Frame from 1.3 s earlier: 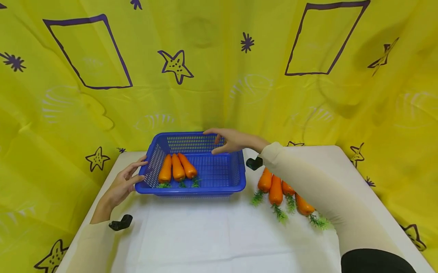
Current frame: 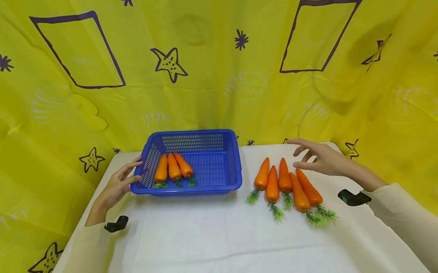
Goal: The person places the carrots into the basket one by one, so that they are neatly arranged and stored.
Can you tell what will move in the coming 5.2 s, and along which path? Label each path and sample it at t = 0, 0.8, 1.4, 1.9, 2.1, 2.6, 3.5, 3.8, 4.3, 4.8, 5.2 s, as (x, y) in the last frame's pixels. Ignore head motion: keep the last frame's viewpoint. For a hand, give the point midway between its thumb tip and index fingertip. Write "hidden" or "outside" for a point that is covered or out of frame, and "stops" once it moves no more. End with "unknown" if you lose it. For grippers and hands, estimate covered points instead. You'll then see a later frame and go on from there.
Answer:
orange toy carrot with green leaves: (310, 190) (310, 190) (309, 188) (310, 188) (309, 188) (309, 188) (312, 179) (312, 171) (311, 164) (301, 156) (282, 147)
right hand: (294, 155) (313, 173) (309, 183) (305, 183) (305, 183) (305, 184) (308, 175) (310, 167) (310, 158) (299, 151) (280, 143)

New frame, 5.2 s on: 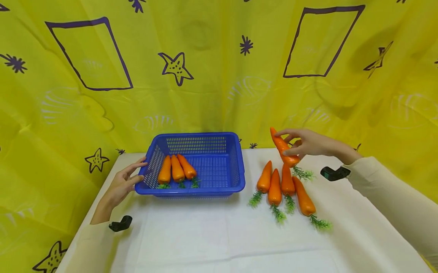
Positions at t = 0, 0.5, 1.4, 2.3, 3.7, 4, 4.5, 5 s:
orange toy carrot with green leaves: (285, 149) (253, 143) (207, 155) (196, 164) stops
right hand: (283, 146) (251, 139) (203, 152) (193, 161) (192, 162) (193, 161) (197, 157) (208, 159)

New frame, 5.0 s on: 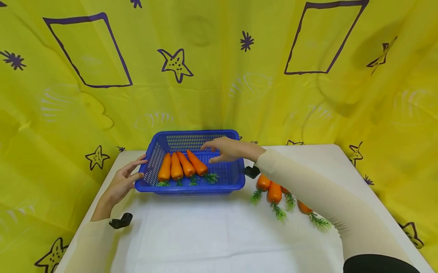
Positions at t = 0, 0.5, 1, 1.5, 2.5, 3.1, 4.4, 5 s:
orange toy carrot with green leaves: (304, 207) (304, 207) (304, 207) (304, 207) (303, 195) (304, 194) (310, 196) (316, 182)
right hand: (208, 157) (238, 158) (276, 164) (299, 171) (302, 186) (302, 189) (305, 186) (311, 172)

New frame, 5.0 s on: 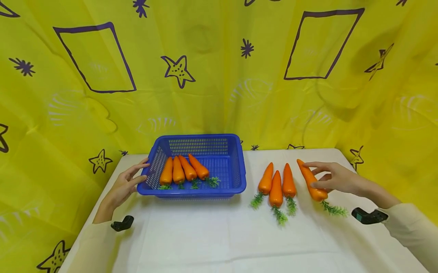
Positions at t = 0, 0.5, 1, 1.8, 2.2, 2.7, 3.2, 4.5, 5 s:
orange toy carrot with green leaves: (313, 183) (311, 166) (295, 157) (243, 147) (224, 151) (212, 157) (208, 163) stops
right hand: (311, 176) (310, 159) (295, 150) (239, 140) (219, 145) (207, 154) (205, 158) stops

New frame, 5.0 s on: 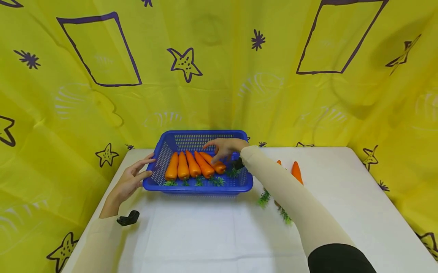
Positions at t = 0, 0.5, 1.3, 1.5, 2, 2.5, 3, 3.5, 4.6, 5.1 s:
orange toy carrot with green leaves: (297, 174) (297, 174) (297, 174) (297, 174) (297, 174) (297, 174) (297, 174) (294, 180) (292, 181) (297, 182)
right hand: (210, 156) (219, 150) (265, 152) (279, 154) (297, 160) (301, 166) (300, 171) (297, 175) stops

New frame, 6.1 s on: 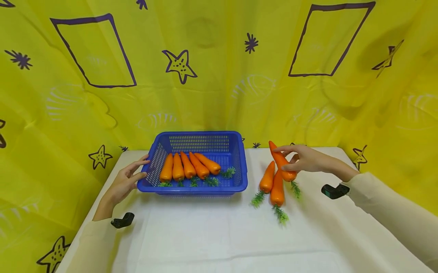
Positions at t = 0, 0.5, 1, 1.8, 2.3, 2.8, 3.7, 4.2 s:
orange toy carrot with green leaves: (283, 163) (256, 153) (222, 150) (178, 156) (171, 161) stops
right hand: (281, 161) (253, 151) (217, 146) (176, 153) (168, 159) (168, 160) (169, 158) (183, 151)

